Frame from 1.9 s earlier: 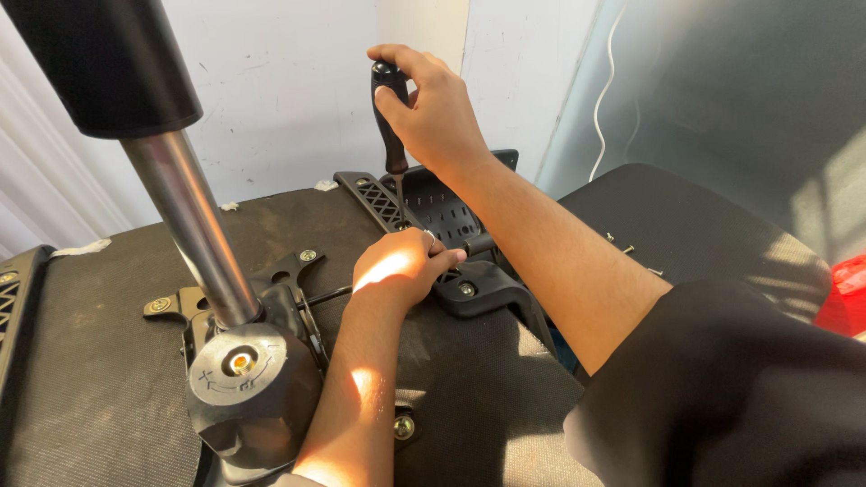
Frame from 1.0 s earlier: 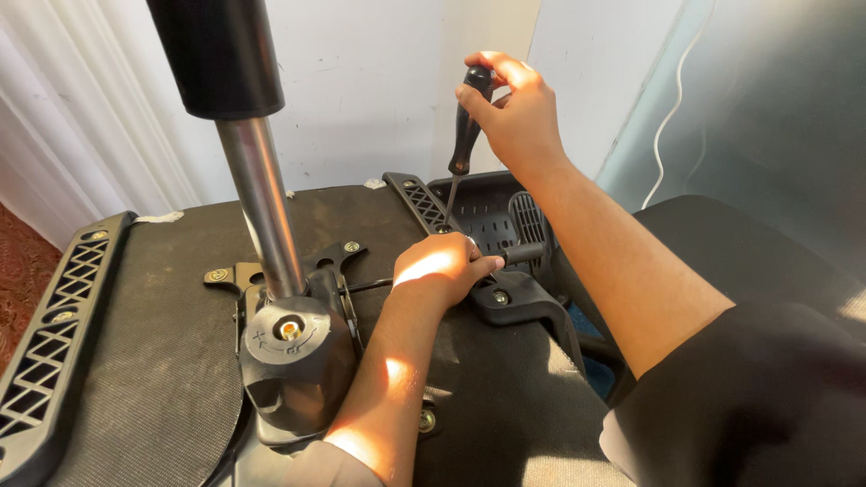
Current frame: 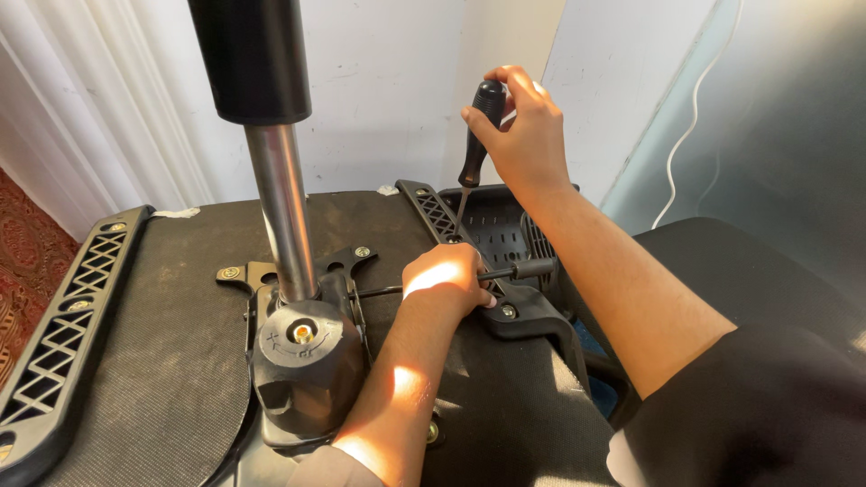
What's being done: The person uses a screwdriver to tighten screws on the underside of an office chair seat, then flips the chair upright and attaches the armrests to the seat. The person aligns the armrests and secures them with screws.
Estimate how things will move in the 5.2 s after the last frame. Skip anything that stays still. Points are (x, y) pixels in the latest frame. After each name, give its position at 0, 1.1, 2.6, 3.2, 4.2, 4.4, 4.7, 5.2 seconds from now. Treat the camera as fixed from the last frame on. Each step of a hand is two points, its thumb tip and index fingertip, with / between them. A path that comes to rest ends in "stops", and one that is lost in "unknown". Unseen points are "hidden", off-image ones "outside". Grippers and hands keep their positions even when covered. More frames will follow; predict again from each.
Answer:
black-handled screwdriver: (475, 156) (480, 162) (504, 170) (506, 159) (563, 183) (592, 193) (646, 215) (615, 225)
left hand: (490, 305)/(476, 284) (490, 310)/(456, 281) (470, 261)/(444, 273) (464, 262)/(440, 268) (457, 262)/(449, 277) (453, 264)/(447, 282) (449, 269)/(441, 272) (447, 272)/(446, 282)
right hand: (469, 116)/(487, 84) (473, 120)/(489, 86) (511, 123)/(535, 97) (520, 108)/(546, 79) (600, 126)/(623, 97) (642, 143)/(665, 114) (690, 156)/(720, 126) (649, 174)/(671, 143)

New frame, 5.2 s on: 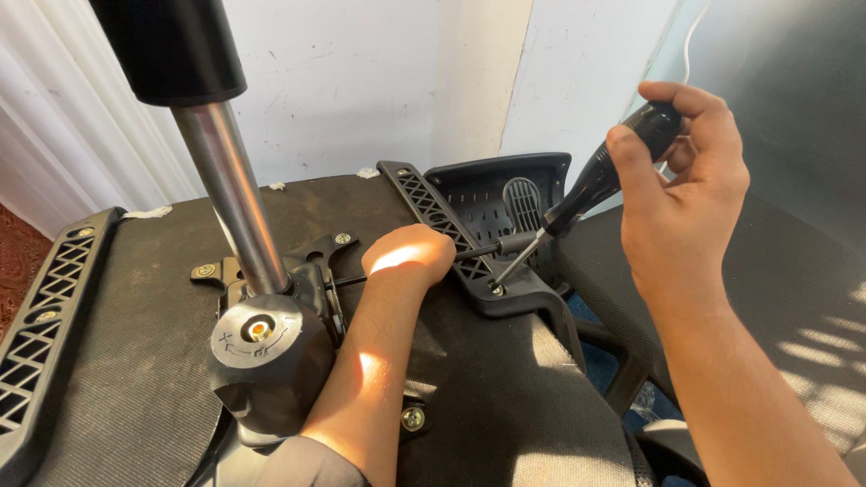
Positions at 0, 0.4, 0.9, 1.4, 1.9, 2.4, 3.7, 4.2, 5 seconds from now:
black-handled screwdriver: (589, 191) (576, 302) (467, 310) (496, 322) (705, 351) (677, 353) (589, 180) (544, 184) (545, 192)
silver screw: hidden (460, 302) (529, 296) (592, 291) (651, 286) (691, 322) hidden hidden (701, 308)
left hand: (430, 251)/(430, 262) (432, 245)/(426, 258) (428, 219)/(429, 226) (456, 193)/(462, 194) (504, 222)/(509, 222) (499, 224)/(501, 225) (501, 267)/(506, 251) (500, 265)/(497, 261) (495, 271)/(499, 253)
right hand: (621, 135)/(643, 99) (567, 193)/(581, 180) (469, 328)/(456, 299) (489, 343)/(486, 313) (651, 270)/(659, 259) (700, 318)/(693, 321) (641, 64)/(637, 67) (566, 86)/(568, 90) (537, 142)/(553, 105)

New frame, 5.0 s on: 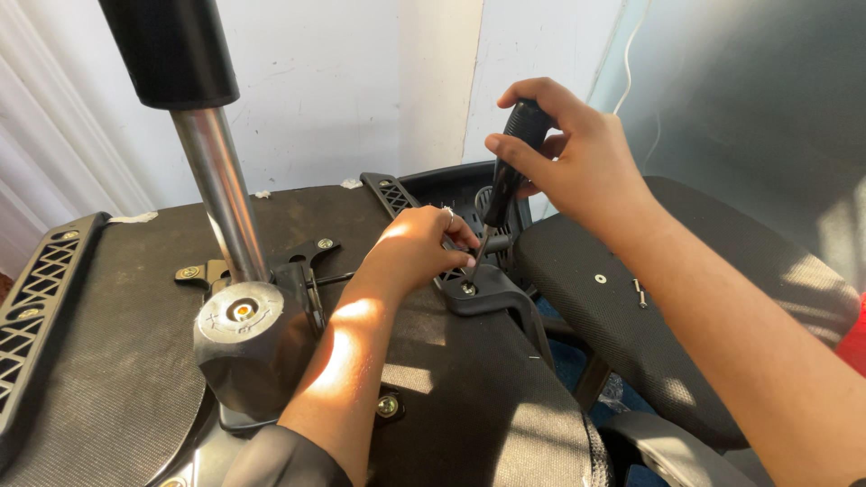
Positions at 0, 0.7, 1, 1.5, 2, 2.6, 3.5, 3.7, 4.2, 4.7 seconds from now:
black-handled screwdriver: (503, 187) (491, 186) (490, 187) (477, 189) (488, 188) (476, 182) (461, 182) (461, 183) (480, 181) (482, 180)
left hand: (468, 266)/(471, 249) (457, 282)/(466, 272) (456, 282)/(463, 275) (456, 284)/(458, 278) (461, 283)/(462, 278) (459, 282)/(457, 273) (475, 257)/(459, 272) (475, 259)/(460, 267) (468, 283)/(460, 278) (469, 282)/(461, 276)
right hand: (491, 140)/(506, 105) (485, 134)/(498, 97) (492, 125)/(498, 83) (464, 124)/(484, 86) (473, 125)/(496, 90) (465, 114)/(477, 79) (445, 125)/(466, 89) (441, 130)/(463, 96) (466, 121)/(479, 82) (477, 123)/(490, 79)

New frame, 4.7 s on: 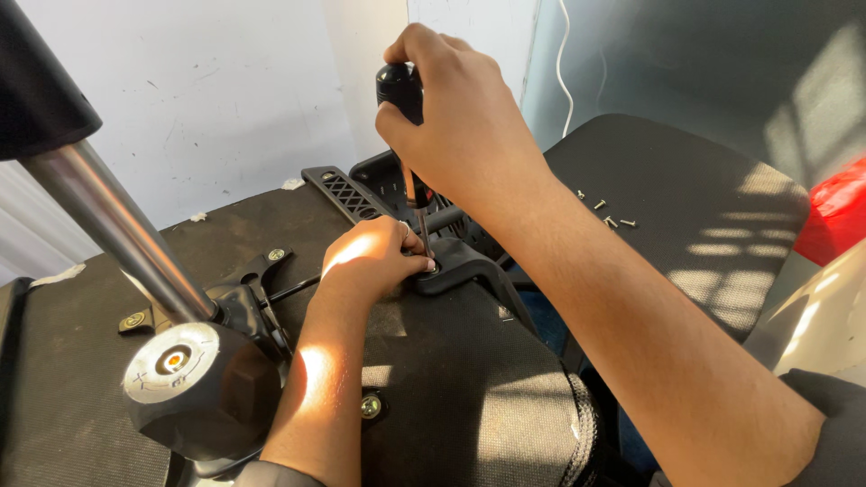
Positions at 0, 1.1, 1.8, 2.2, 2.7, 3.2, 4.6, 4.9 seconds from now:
silver screw with washer: (433, 268) (423, 267) (416, 267) (417, 267) (416, 267) (413, 267) (425, 258) (425, 259)
left hand: (429, 268)/(421, 264) (420, 266)/(421, 256) (415, 262)/(420, 256) (415, 259)/(420, 255) (413, 259)/(420, 254) (412, 261)/(418, 256) stops
right hand: (394, 105)/(400, 55) (374, 104)/(393, 57) (380, 109)/(382, 58) (396, 102)/(395, 49) (403, 90)/(409, 56) (371, 98)/(390, 60) (384, 108)/(388, 60) (412, 95)/(393, 48)

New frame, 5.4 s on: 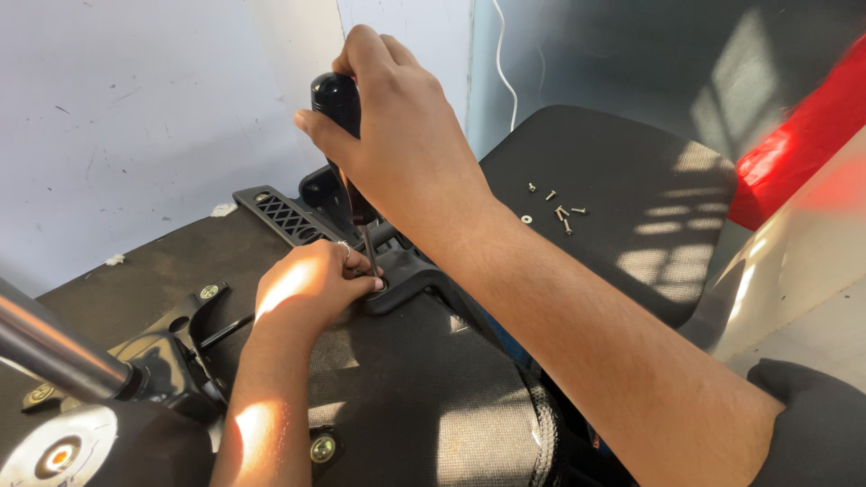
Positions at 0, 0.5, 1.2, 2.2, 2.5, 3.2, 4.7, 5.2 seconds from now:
black-handled screwdriver: (353, 176) (334, 183) (331, 188) (342, 179) (347, 175) (344, 181) stops
silver screw with washer: (380, 285) (381, 284) (375, 288) (362, 293) stops
right hand: (294, 118)/(335, 80) (271, 119)/(291, 74) (287, 132)/(289, 75) (331, 122)/(301, 63) (316, 120)/(327, 69) (298, 125)/(319, 77) (313, 116)/(309, 66) (307, 120)/(309, 67)

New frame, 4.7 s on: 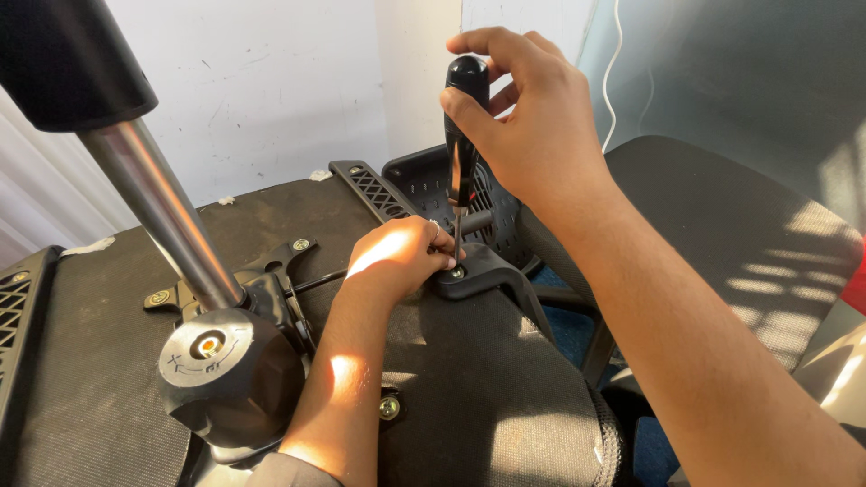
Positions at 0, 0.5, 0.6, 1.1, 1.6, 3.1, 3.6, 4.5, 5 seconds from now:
right hand: (451, 100)/(456, 52) (444, 102)/(457, 54) (443, 104)/(456, 53) (439, 109)/(449, 57) (417, 108)/(424, 55) (444, 110)/(475, 66) (448, 119)/(444, 66) (446, 105)/(457, 61) (440, 98)/(451, 57)

